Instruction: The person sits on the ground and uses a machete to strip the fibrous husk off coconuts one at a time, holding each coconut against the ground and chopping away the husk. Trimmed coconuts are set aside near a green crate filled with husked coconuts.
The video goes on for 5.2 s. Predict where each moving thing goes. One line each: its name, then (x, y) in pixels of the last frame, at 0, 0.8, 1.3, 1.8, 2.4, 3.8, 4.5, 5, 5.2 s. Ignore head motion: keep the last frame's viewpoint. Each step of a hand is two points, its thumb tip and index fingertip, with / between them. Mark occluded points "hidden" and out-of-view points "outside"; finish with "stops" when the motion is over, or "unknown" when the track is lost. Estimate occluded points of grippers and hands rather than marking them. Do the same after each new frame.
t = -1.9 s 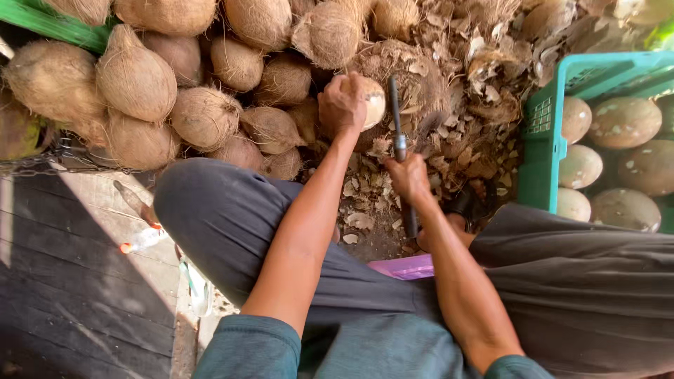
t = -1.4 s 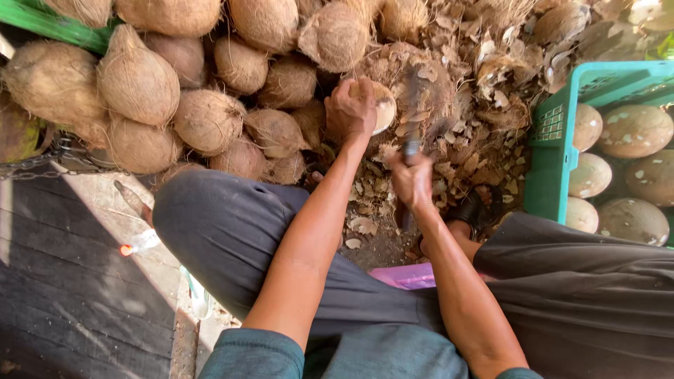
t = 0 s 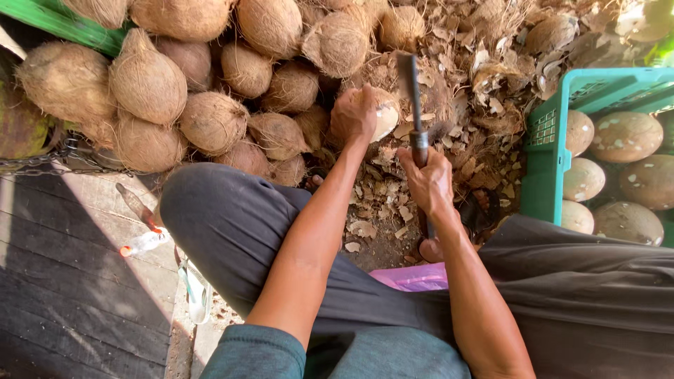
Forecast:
right hand: (404, 154)/(416, 170) (396, 152)/(403, 170) (407, 149)/(413, 163) (398, 162)/(409, 177) (395, 164)/(410, 179) (402, 145)/(408, 165) (401, 151)/(408, 164) (402, 154)/(409, 168) (406, 145)/(415, 166)

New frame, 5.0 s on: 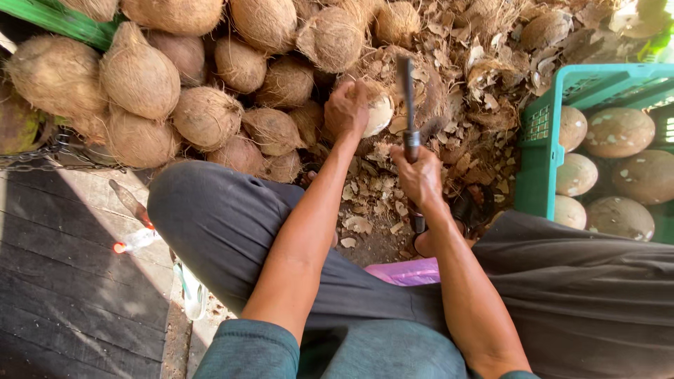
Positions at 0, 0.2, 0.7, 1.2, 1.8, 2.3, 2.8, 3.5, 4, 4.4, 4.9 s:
left hand: (360, 80)/(362, 98) (363, 81)/(362, 101) (362, 82)/(346, 91) (358, 73)/(361, 89) (356, 80)/(358, 97) (360, 77)/(365, 90) (364, 95)/(353, 103) (354, 73)/(361, 96) (357, 71)/(365, 92) (354, 74)/(360, 99) (367, 84)/(364, 95)
right hand: (398, 150)/(404, 164) (401, 142)/(411, 162) (397, 155)/(407, 168) (392, 158)/(400, 172) (401, 136)/(408, 159) (393, 149)/(394, 157) (399, 157)/(406, 159) (401, 155)/(404, 161) (396, 156)/(404, 169) (394, 151)/(407, 169) (403, 148)/(412, 161)

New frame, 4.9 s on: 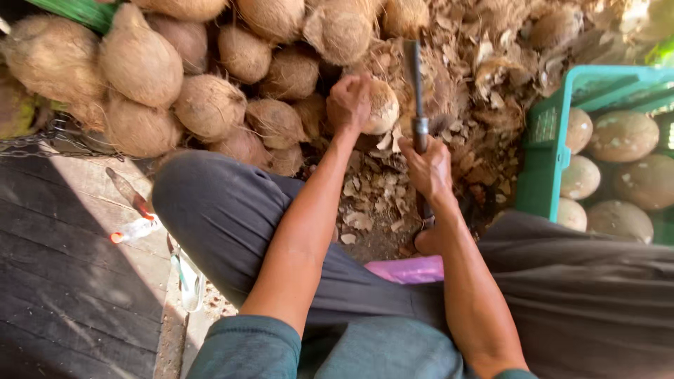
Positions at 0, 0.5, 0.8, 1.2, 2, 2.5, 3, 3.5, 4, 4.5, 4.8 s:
machete: (420, 126) (430, 133) (424, 134) (418, 134) (402, 137) (449, 121) (407, 139) (415, 136) (410, 137) (404, 141) (419, 133)
left hand: (372, 78)/(368, 89) (380, 75)/(366, 87) (361, 68)/(362, 81) (359, 68)/(362, 86) (361, 72)/(358, 84) (364, 82)/(361, 84) (367, 88)/(361, 90) (373, 95)/(358, 94) (370, 87)/(354, 77) (362, 81)/(356, 78) (375, 89)/(355, 80)
right hand: (406, 144)/(415, 158) (409, 144)/(415, 162) (405, 144)/(414, 163) (398, 141)/(409, 163) (391, 153)/(402, 166) (419, 131)/(419, 150) (393, 155)/(404, 169) (397, 156)/(406, 168) (394, 152)/(402, 166) (393, 163)/(399, 175) (405, 148)/(409, 162)

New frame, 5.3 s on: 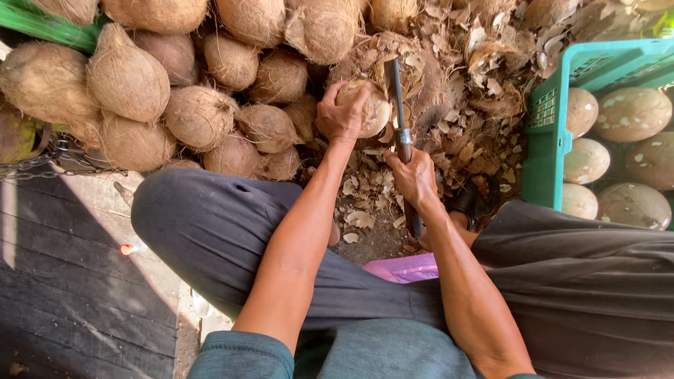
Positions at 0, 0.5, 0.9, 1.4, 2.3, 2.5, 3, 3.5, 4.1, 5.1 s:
machete: (403, 137) (404, 138) (418, 137) (435, 119) (418, 129) (405, 136) (417, 129) (408, 136) (421, 135) (414, 125)
left hand: (365, 88)/(348, 85) (364, 94)/(351, 88) (368, 96)/(352, 87) (368, 97)/(352, 89) (365, 94)/(341, 80) (350, 84)/(328, 88) (357, 84)/(344, 98) (357, 86)/(347, 102) (358, 92)/(342, 90) (350, 67)/(356, 87)
right hand: (390, 154)/(398, 167) (394, 151)/(403, 169) (401, 140)/(403, 150) (409, 136)/(417, 154) (405, 151)/(415, 162) (390, 160)/(401, 172) (402, 147)/(409, 159) (405, 159)/(414, 167) (421, 152)/(432, 165) (396, 135)/(409, 150)

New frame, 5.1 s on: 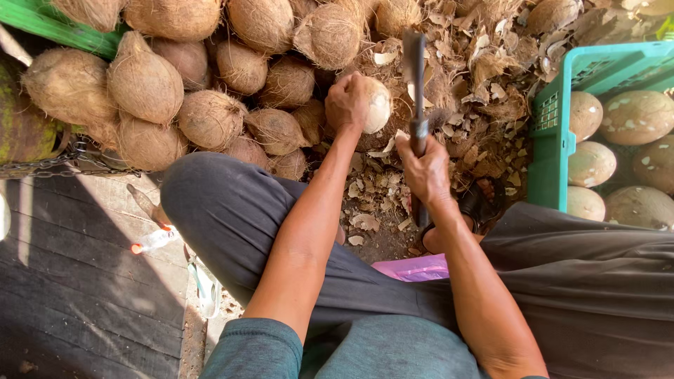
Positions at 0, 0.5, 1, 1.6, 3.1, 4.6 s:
machete: (419, 128) (406, 135) (424, 125) (433, 118) (410, 135) (423, 125)
left hand: (356, 73)/(362, 93) (362, 74)/(369, 90) (365, 74)/(361, 91) (365, 79)/(350, 79) (367, 76)/(367, 88) (366, 83)/(364, 93)
right hand: (401, 138)/(414, 153) (395, 151)/(407, 166) (399, 134)/(407, 152) (413, 128)/(423, 138) (401, 147)/(407, 161) (404, 139)/(417, 157)

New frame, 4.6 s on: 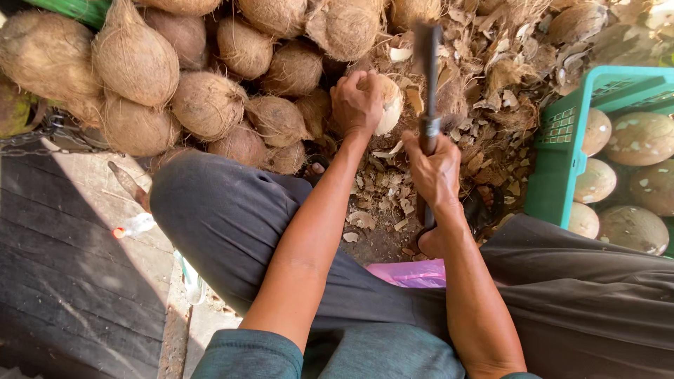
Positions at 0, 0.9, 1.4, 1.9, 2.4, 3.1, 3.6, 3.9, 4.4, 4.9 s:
partly trimmed pale coconut: (377, 104) (371, 105) (370, 107) (364, 107) (371, 103) (375, 104) (366, 107) (365, 109) (371, 109) (364, 109)
machete: (430, 126) (422, 131) (436, 128) (430, 122) (424, 126) (431, 128) (436, 121) (432, 120) (428, 125) (415, 132)
left hand: (373, 75)/(370, 85) (367, 91)/(361, 99) (368, 78)/(361, 87) (363, 79)/(349, 75) (366, 71)/(358, 81) (368, 74)/(360, 83) (378, 82)/(345, 74) (381, 95)/(358, 80) (371, 84)/(355, 85) (376, 86)/(354, 80)

